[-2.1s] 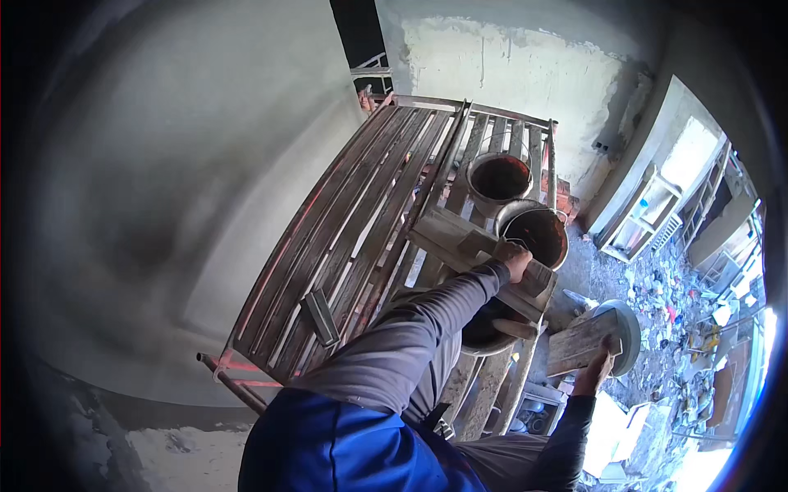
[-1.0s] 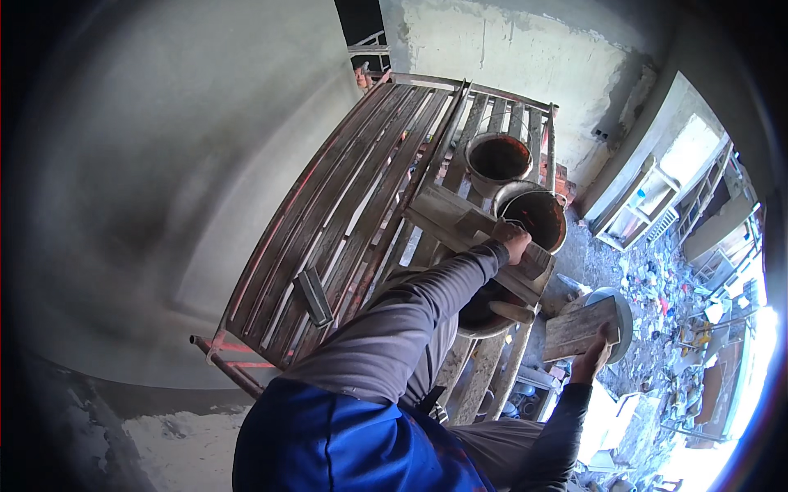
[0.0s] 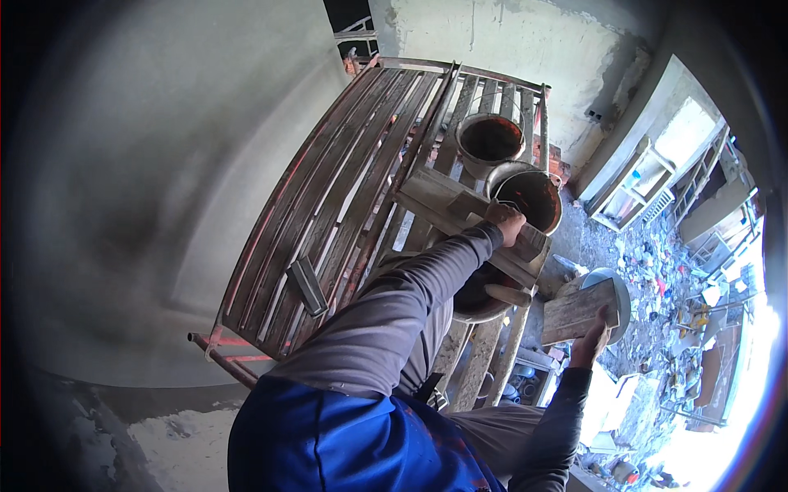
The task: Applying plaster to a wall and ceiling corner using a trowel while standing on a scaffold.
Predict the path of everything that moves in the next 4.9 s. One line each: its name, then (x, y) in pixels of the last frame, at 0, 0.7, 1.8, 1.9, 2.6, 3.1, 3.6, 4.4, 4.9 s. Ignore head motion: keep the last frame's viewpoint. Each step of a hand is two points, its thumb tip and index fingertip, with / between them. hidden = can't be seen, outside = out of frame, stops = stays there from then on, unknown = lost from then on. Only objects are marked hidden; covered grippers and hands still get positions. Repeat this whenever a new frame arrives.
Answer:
flat rectangular steel trowel: (579, 312) (577, 309) (578, 313) (579, 314) (577, 314) (577, 314) (563, 315) (550, 291) (522, 274)
left hand: (510, 232)/(512, 226) (503, 227)/(507, 220) (502, 230)/(510, 222) (504, 232)/(512, 223) (505, 230)/(510, 223) (502, 229)/(507, 221) (503, 228)/(509, 221) (494, 226)/(502, 217) (479, 219)/(488, 210)
right hand: (607, 307)/(606, 303) (599, 307)/(600, 300) (600, 307)/(600, 302) (601, 308)/(600, 303) (599, 309)/(598, 302) (598, 309)/(597, 302) (572, 303)/(571, 297) (545, 288)/(544, 291) (524, 276)/(521, 277)

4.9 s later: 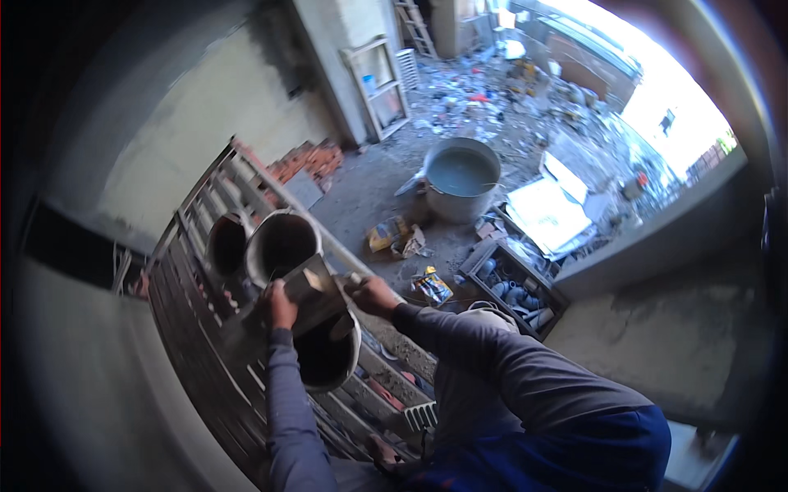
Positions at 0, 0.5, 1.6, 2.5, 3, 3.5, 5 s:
long wooden plastering float: (281, 310) (287, 302) (292, 306) (199, 344) (199, 399) (240, 400) (253, 386)
flat rectangular steel trowel: (348, 288) (346, 282) (371, 269) (360, 272) (360, 274) (373, 264) (389, 248)
dark angled corner trowel: (277, 450) (277, 450) (277, 450) (277, 450) hidden hidden (310, 431)
left hand: (289, 294)/(285, 284) (291, 293)/(286, 281) (289, 281)/(292, 287) (212, 314)/(214, 316) (205, 393)/(206, 399) (235, 387)/(235, 390) (306, 429)/(297, 447)
right hand: (351, 289)/(352, 289) (356, 293)/(354, 289) (362, 273)/(365, 270) (349, 280)/(359, 279) (353, 277)/(356, 276) (375, 265)/(374, 268) (383, 257)/(393, 251)

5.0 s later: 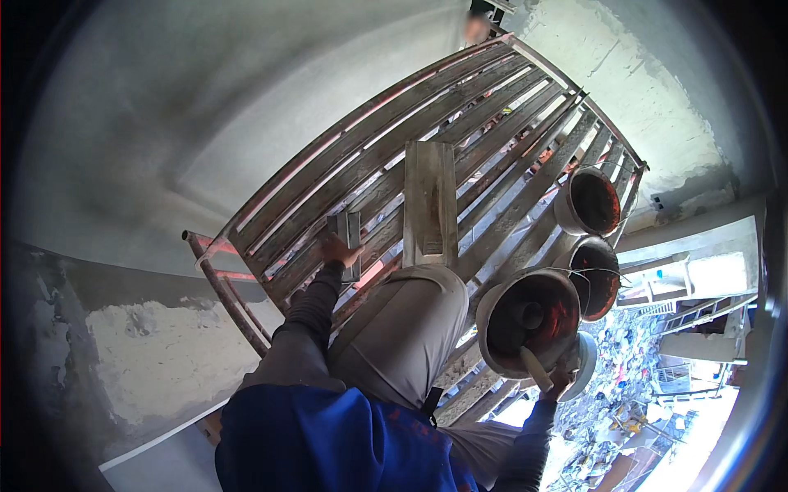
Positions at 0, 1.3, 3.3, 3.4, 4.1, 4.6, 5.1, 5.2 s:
flat rectangular steel trowel: (566, 360) (564, 362) (580, 377) (579, 381) (585, 374) (586, 382) (597, 399) (589, 388)
dark angled corner trowel: (350, 244) (533, 197) (590, 323) (588, 326) (577, 354) (572, 353) (576, 372) (575, 366)
left hand: (361, 248)/(331, 232) (535, 196)/(536, 195) (584, 336)/(593, 321) (584, 340)/(594, 325) (575, 361)/(579, 354) (575, 356)/(580, 352) (584, 367)/(584, 359) (582, 368)/(583, 361)
right hand: (561, 357)/(561, 360) (561, 354)/(558, 359) (562, 382)/(584, 371) (562, 384)/(584, 373) (578, 380)/(593, 369) (575, 389)/(592, 380) (592, 400)/(607, 393) (579, 399)/(596, 386)

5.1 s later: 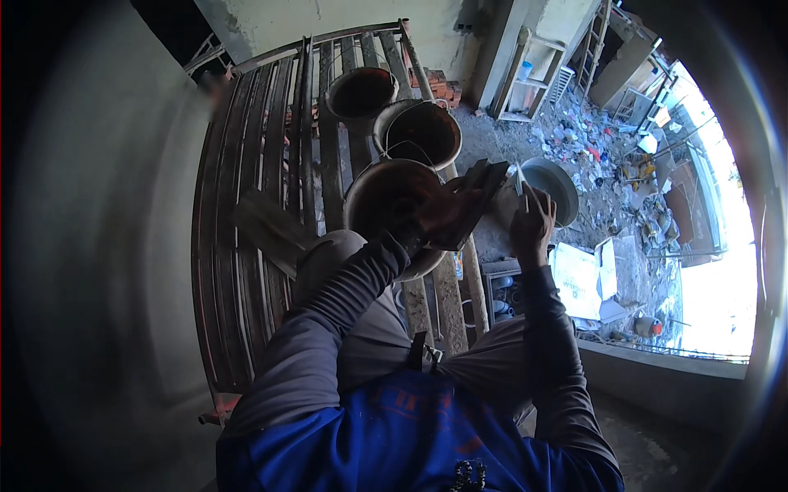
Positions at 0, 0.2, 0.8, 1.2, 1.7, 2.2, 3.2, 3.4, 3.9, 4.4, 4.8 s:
flat rectangular steel trowel: (518, 197) (492, 200) (519, 196) (517, 199) (495, 212) (483, 215) (517, 195) (503, 198) (514, 196) (515, 192) (503, 198)
dark angled corner trowel: (472, 203) (458, 201) (474, 210) (465, 203) (460, 195) (441, 175) (472, 201) (467, 194) (464, 194) (474, 200) (471, 205)
left hand: (475, 192)/(475, 187) (468, 196)/(471, 189) (479, 198)/(482, 191) (478, 197)/(484, 187) (460, 174)/(482, 188) (431, 157)/(449, 171) (464, 181)/(480, 186) (464, 174)/(483, 182) (460, 174)/(471, 182) (471, 195)/(463, 178) (463, 210)/(468, 192)
right hand: (517, 203)/(519, 184) (498, 217)/(492, 193) (516, 200)/(521, 182) (510, 209)/(511, 188) (493, 216)/(495, 198) (483, 231)/(483, 208) (513, 199)/(517, 173) (503, 218)/(508, 191) (509, 218)/(517, 192) (511, 216)/(514, 189) (486, 216)/(489, 192)

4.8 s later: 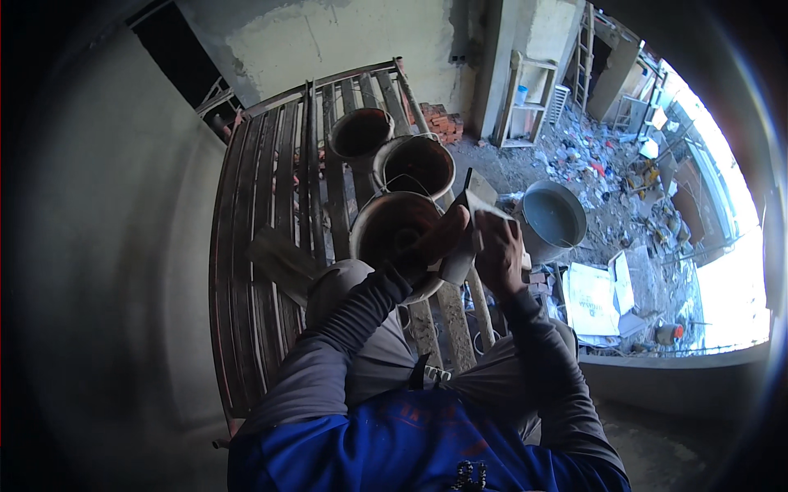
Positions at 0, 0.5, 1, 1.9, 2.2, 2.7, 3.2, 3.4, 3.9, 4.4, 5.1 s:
flat rectangular steel trowel: (490, 216) (491, 206) (506, 213) (491, 213) (497, 209) (512, 213) (508, 219) (491, 215) (441, 235) (476, 211) (488, 246)
dark angled corner trowel: (465, 228) (465, 230) (462, 195) (457, 196) (461, 200) (473, 211) (442, 195) (418, 188) (390, 191) (401, 195) (418, 194)
left hand: (457, 232)/(462, 216) (471, 238)/(478, 216) (454, 212)/(463, 183) (445, 211)/(457, 183) (449, 213)/(461, 190) (457, 219)/(476, 199) (450, 208)/(448, 195) (410, 181)/(423, 174) (400, 194)/(392, 185) (400, 191)/(401, 184) (402, 181)/(417, 177)
right hand: (476, 235)/(476, 212) (489, 221)/(488, 204) (509, 231)/(508, 207) (496, 234)/(494, 209) (500, 230)/(500, 204) (517, 226)/(515, 205) (518, 228)/(518, 204) (495, 232)/(495, 211) (434, 261)/(438, 226) (480, 232)/(484, 206) (486, 246)/(481, 225)

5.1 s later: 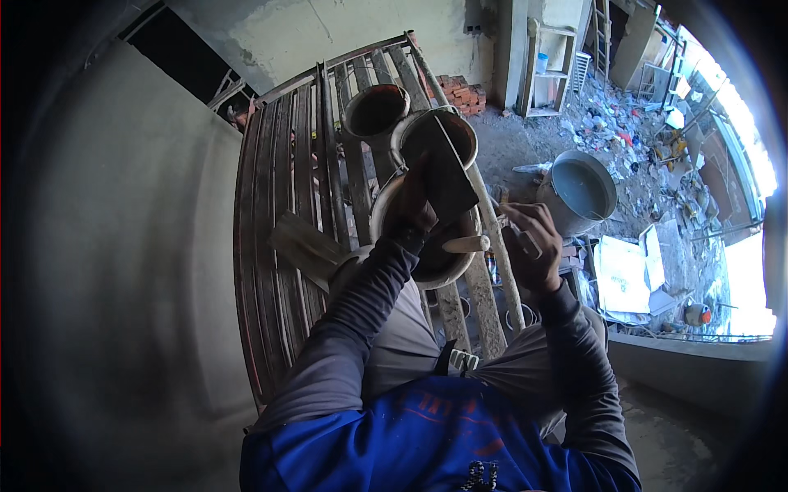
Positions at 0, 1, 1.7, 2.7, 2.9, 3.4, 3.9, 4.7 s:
flat rectangular steel trowel: (517, 229) (510, 237) (547, 208) (521, 219) (533, 210) (519, 206) (542, 206) (535, 198)
dark angled corner trowel: (443, 172) (439, 167) (456, 173) (435, 167) (437, 163) (465, 167) (460, 165) (453, 162)
left hand: (426, 159)/(441, 154) (426, 153)/(444, 151) (436, 160)/(451, 157) (416, 154)/(429, 152) (425, 151)/(434, 148) (477, 181)/(462, 158) (457, 168)/(461, 156) (439, 155)/(451, 150)
right hand: (515, 229)/(510, 207) (520, 242)/(511, 223) (544, 210)/(545, 202) (537, 230)/(533, 214) (542, 217)/(539, 202) (522, 210)/(525, 202) (559, 197)/(568, 186) (542, 209)/(547, 196)

